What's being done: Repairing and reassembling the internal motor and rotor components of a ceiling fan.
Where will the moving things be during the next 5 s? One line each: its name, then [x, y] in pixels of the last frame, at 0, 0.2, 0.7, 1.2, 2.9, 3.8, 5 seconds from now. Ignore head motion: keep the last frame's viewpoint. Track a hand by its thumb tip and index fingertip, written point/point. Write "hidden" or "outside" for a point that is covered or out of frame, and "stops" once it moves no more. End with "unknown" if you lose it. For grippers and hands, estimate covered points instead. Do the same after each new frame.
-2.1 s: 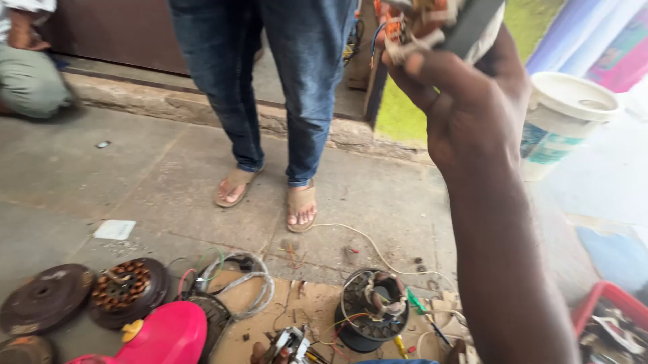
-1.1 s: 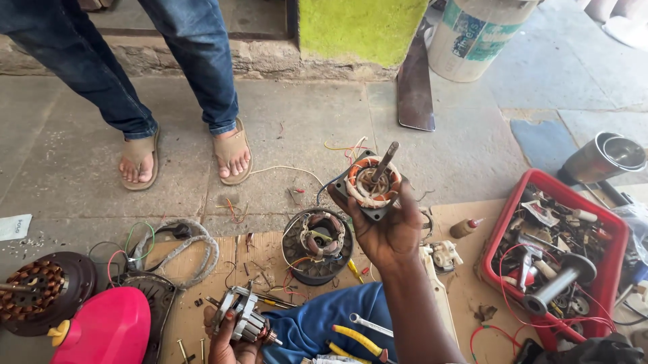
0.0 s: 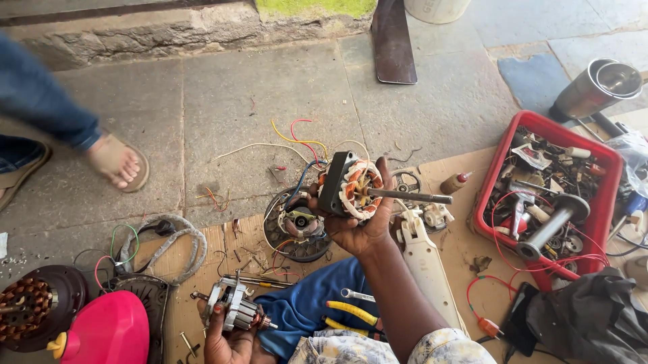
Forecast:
small copper-wound motor with long shaft: [350, 187] [349, 184] [352, 188] [386, 216] [487, 270] [464, 275] [464, 275]
rotor with metal end bracket: [237, 307] [236, 307] [233, 307] [233, 300] [188, 337] [220, 341] [210, 340]
left hand: [217, 308]/[212, 298] [217, 307]/[213, 299] [214, 307]/[216, 296] [214, 303]/[215, 291] outside/[181, 345] [193, 350]/[209, 330] [188, 340]/[177, 325]
right hand: [391, 157]/[326, 174] [387, 160]/[327, 171] [388, 168]/[341, 168] [406, 207]/[367, 202] [508, 266]/[488, 266] [489, 267]/[495, 273] [182, 276]/[177, 261]

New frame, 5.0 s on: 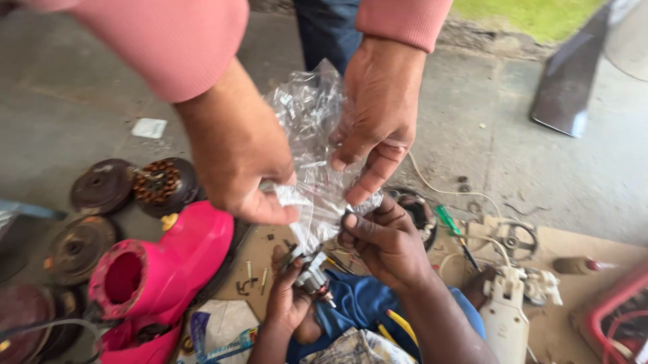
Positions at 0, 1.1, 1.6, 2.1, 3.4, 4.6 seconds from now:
rotor with metal end bracket: [309, 271] hidden hidden [300, 255] [337, 252] [331, 247]
clear plastic bag: [316, 157] outside outside hidden hidden hidden
oil bottle with red nozzle cap: [575, 265] [575, 265] [575, 265] [536, 285] [427, 208] [417, 202]
right hand: [354, 217]/[354, 204] outside [616, 357]/[600, 357] [551, 280]/[539, 278] [414, 235]/[439, 196] [404, 230]/[425, 192]

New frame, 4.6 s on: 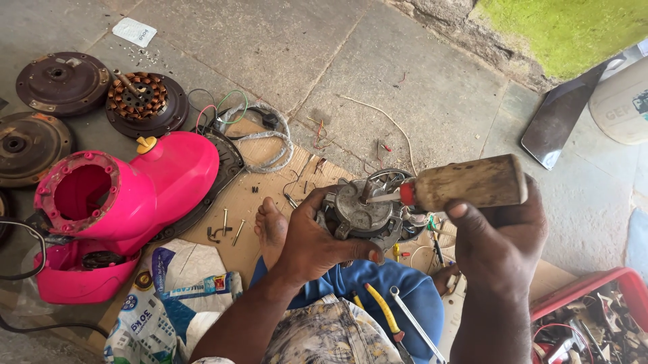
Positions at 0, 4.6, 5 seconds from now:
rotor with metal end bracket: [362, 210] [385, 242] [387, 231]
oil bottle with red nozzle cap: [464, 184] [547, 247] [547, 247]
right hand: [460, 204]/[482, 175] [389, 274]/[392, 255] [405, 263]/[399, 247]

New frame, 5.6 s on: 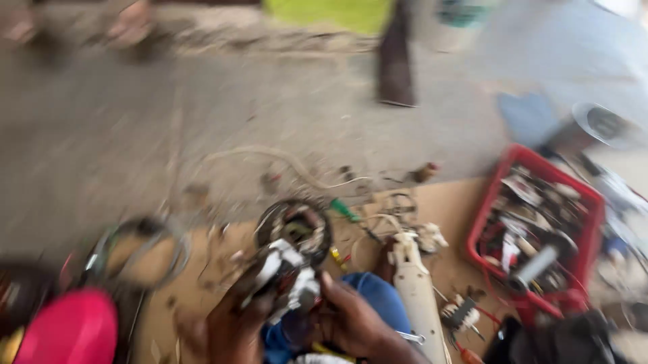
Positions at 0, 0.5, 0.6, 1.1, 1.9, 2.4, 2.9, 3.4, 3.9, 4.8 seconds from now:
rotor with metal end bracket: [286, 281] [282, 280] [284, 276] [290, 274] [318, 288] [311, 288] [320, 292] [307, 281] [282, 283] [191, 361]
right hand: [319, 288]/[303, 285] [334, 281]/[299, 298] [326, 292]/[305, 278] [332, 295]/[326, 268] [351, 258]/[318, 249] [344, 279]/[311, 258] [340, 269]/[306, 265] [339, 272]/[306, 286] [314, 295]/[305, 273] outside

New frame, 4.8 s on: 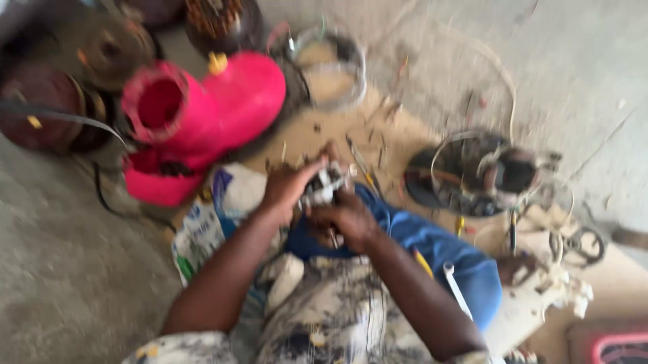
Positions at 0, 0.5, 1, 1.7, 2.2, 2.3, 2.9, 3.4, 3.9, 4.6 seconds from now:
rotor with metal end bracket: [326, 189] [330, 188] [333, 187] [329, 182] [349, 188] [356, 187] [384, 191] [425, 198] [398, 194] [381, 173]
left hand: [323, 160]/[321, 174] [339, 157]/[332, 171] [343, 156]/[327, 170] [337, 149]/[344, 160] [354, 152]/[347, 169] [360, 149]/[359, 164] [396, 150]/[385, 173] [401, 256]/[413, 140] [393, 213]/[400, 150] [337, 124]/[391, 136]
right hand: [313, 214]/[316, 209] [315, 205]/[323, 196] [319, 206]/[333, 199] [317, 205]/[339, 189] [338, 220]/[351, 198] [347, 225]/[358, 200] [382, 228]/[381, 196] [436, 253]/[416, 208] [414, 238]/[392, 218] [404, 232]/[391, 206]

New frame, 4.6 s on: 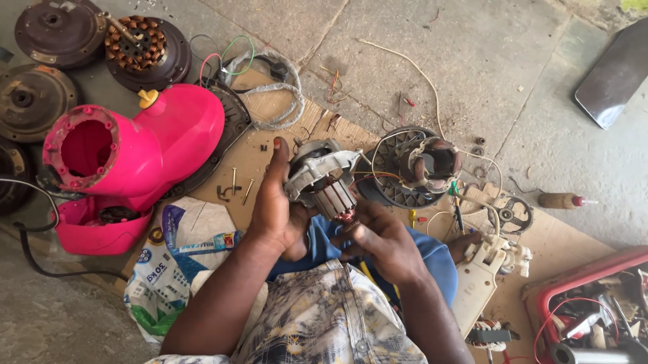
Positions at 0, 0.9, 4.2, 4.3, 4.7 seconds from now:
rotor with metal end bracket: [324, 182] [483, 200] [485, 167] [492, 155] [534, 166]
left hand: [274, 144]/[326, 148] [452, 168]/[478, 176] unknown
right hand: [355, 232]/[341, 212] [496, 219]/[512, 205] [495, 160]/[506, 156] [503, 158]/[515, 155] [509, 181]/[524, 177]

